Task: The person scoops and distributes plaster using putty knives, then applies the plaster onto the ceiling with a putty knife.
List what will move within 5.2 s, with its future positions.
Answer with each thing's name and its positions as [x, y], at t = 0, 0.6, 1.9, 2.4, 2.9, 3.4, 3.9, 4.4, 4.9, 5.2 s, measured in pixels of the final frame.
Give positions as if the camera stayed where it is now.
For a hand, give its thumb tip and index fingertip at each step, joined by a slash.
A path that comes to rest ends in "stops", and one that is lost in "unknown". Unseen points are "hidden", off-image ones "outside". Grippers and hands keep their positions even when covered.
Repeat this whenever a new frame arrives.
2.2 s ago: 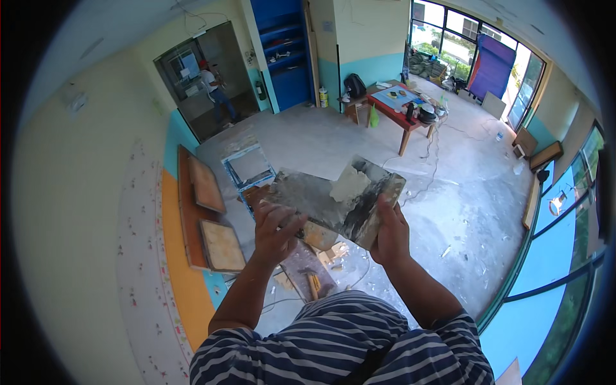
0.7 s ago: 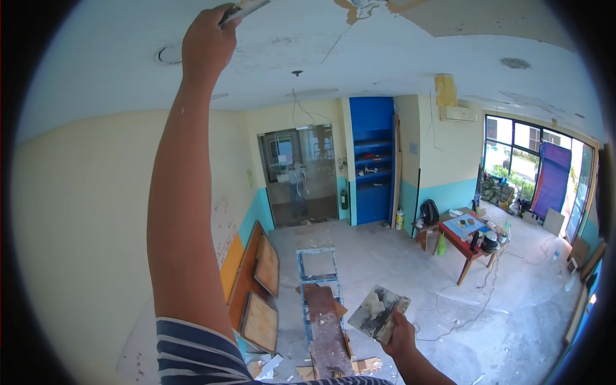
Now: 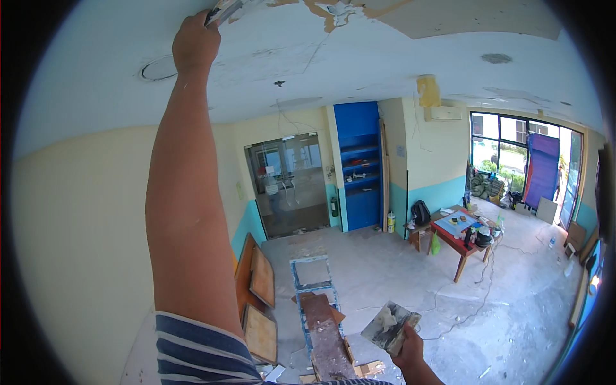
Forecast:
wide putty knife with wooden grip: [225, 9] [201, 26] [357, 321] [339, 326] [371, 324] [383, 326] [375, 322] [370, 324] [369, 310] [337, 194]
dark-stained putty knife with wooden grip: [391, 327] [395, 331] [392, 331] [404, 329] [420, 325] [423, 326] [418, 329] [421, 326] [414, 327] [409, 329]
left hand: [214, 19]/[208, 12] [193, 40]/[187, 36] [358, 306]/[363, 306] [334, 316]/[332, 304] [348, 329]/[356, 320] [365, 334]/[380, 327] [354, 327]/[368, 320] [356, 335]/[368, 333] [355, 321]/[365, 319] [304, 211]/[318, 195]
right hand: [407, 324]/[396, 318] [410, 330]/[400, 323] [407, 323]/[392, 320] [422, 328]/[415, 321] [430, 328]/[432, 320] [428, 330]/[432, 322] [431, 327]/[427, 323] [426, 329]/[428, 322] [425, 324]/[419, 319] [426, 326]/[415, 319]

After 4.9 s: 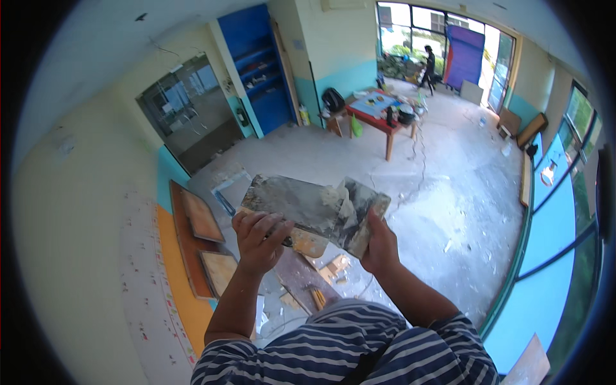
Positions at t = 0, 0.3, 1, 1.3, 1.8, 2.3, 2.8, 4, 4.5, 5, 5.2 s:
wide putty knife with wooden grip: [291, 211] [178, 65] hidden hidden hidden hidden hidden hidden hidden [268, 7] [320, 140]
dark-stained putty knife with wooden grip: [359, 217] [354, 221] [350, 220] [350, 221] [359, 225] [366, 225] [365, 226] [410, 238] [421, 248] [410, 233] [386, 218]
left hand: [280, 231]/[290, 224] [145, 108]/[152, 76] unknown
right hand: [371, 211]/[361, 206] [373, 213]/[357, 206] [370, 212]/[355, 206] [371, 214]/[355, 208] [377, 220]/[364, 213] [383, 223]/[370, 216] [383, 222]/[370, 217] [421, 243]/[417, 238] [437, 253]/[430, 245] [427, 234]/[415, 229] [405, 212]/[389, 204]

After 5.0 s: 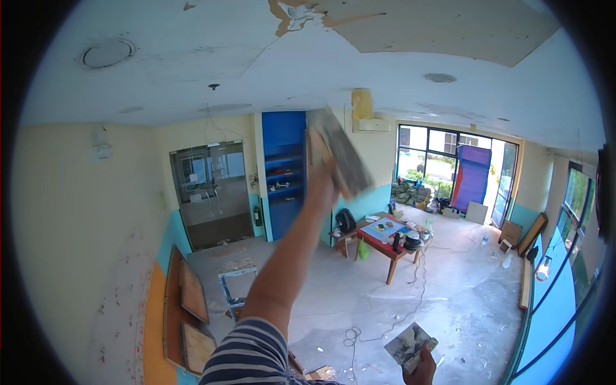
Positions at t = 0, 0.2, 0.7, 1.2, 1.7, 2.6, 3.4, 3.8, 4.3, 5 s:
wide putty knife with wooden grip: [339, 155] [354, 275] [320, 334] [323, 325] [343, 319] [332, 322] [324, 299] [318, 294] [294, 204] [291, 4]
dark-stained putty knife with wooden grip: [411, 347] [394, 337] [362, 336] [388, 313] [389, 313] [383, 311] [364, 312] [360, 308] [358, 319] [413, 338]
left hand: [328, 159]/[337, 157] [351, 269]/[360, 277] [322, 323]/[311, 326] [303, 336]/[312, 326] [324, 330]/[338, 320] [322, 340]/[336, 332] [304, 312]/[315, 305] [303, 304]/[301, 295] [277, 224]/[273, 214] [280, 9]/[288, 3]
right hand: [425, 348]/[415, 345] [410, 333]/[397, 327] [379, 330]/[368, 328] [400, 315]/[398, 307] [395, 319]/[397, 309] [387, 318]/[390, 308] [379, 305]/[367, 299] [372, 312]/[371, 300] [378, 311]/[361, 304] [430, 341]/[421, 337]

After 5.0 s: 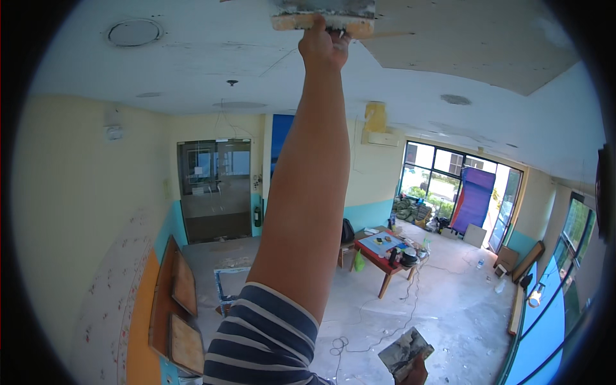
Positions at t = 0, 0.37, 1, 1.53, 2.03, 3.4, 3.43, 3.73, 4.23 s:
wide putty knife with wooden grip: [323, 13] [342, 15] [326, 9] [279, 23] [214, 1] [209, 19] [217, 19] [201, 22] [201, 7]
dark-stained putty knife with wooden grip: [405, 353] [425, 373] [429, 371] [428, 374] [407, 361] [395, 363] stops
left hand: [312, 16]/[321, 11] [335, 8]/[345, 4] [321, 5]/[328, 3] [272, 43]/[254, 38] outside [193, 28]/[178, 23] [200, 25]/[184, 20] [191, 28]/[176, 26] [184, 17]/[172, 12]
right hand: [421, 357]/[413, 353] [435, 380]/[429, 375] outside/[436, 379] outside/[432, 381] [421, 367]/[412, 363] [404, 368]/[400, 366] stops

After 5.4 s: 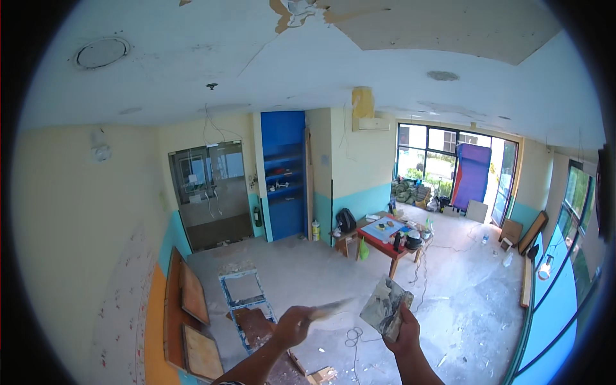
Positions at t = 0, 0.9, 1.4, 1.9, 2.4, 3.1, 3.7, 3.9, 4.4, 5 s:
wide putty knife with wooden grip: [327, 309] [329, 298] [346, 297] [354, 244] [300, 48] [284, 25] [261, 36] [276, 34] [280, 91] [351, 324]
dark-stained putty knife with wooden grip: [386, 307] [404, 288] [414, 278] [380, 297] [427, 346] [445, 371] [437, 375] [436, 370] [423, 353] [378, 333]
left hand: [312, 319]/[314, 309] [316, 307]/[316, 293] [330, 313]/[344, 304] [340, 260]/[347, 250] [299, 63]/[289, 63] [280, 35]/[267, 39] [262, 51]/[249, 55] [268, 48]/[256, 49] [275, 102]/[268, 101] [354, 312]/[352, 307]
right hand: [404, 304]/[391, 296] [422, 287]/[419, 280] [419, 288]/[427, 276] [382, 305]/[391, 292] [429, 347]/[438, 339] [450, 373]/[458, 370] [444, 373]/[450, 373] [443, 370]/[446, 367] [439, 352]/[438, 344] [386, 333]/[381, 326]

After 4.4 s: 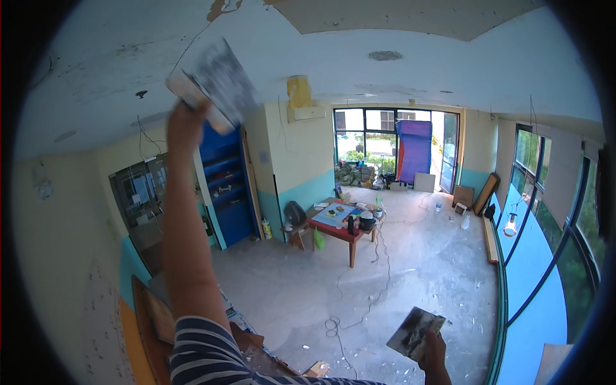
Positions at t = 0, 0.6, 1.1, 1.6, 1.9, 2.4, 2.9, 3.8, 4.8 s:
wide putty knife with wooden grip: [214, 86] [334, 324] [308, 292] [315, 300] [319, 275] [247, 117] [216, 21] [218, 15] [173, 49]
dark-stained putty knife with wooden grip: [416, 334] [363, 325] [388, 289] [388, 281] [386, 265] [378, 298] [450, 320] [466, 325] [448, 340]
left hand: [209, 99]/[201, 100] [334, 312]/[329, 307] [297, 307]/[290, 295] [303, 312]/[304, 304] [307, 295]/[316, 283] [239, 135]/[231, 127] [199, 34]/[190, 28] [198, 26]/[188, 22] [176, 61]/[164, 71]
right hand: [432, 330]/[428, 322] [371, 323]/[364, 317] [403, 285]/[394, 281] [402, 280]/[398, 272] [387, 277]/[395, 261] [377, 307]/[386, 294] [453, 321]/[461, 311] [472, 327]/[480, 317] [455, 339]/[457, 334]

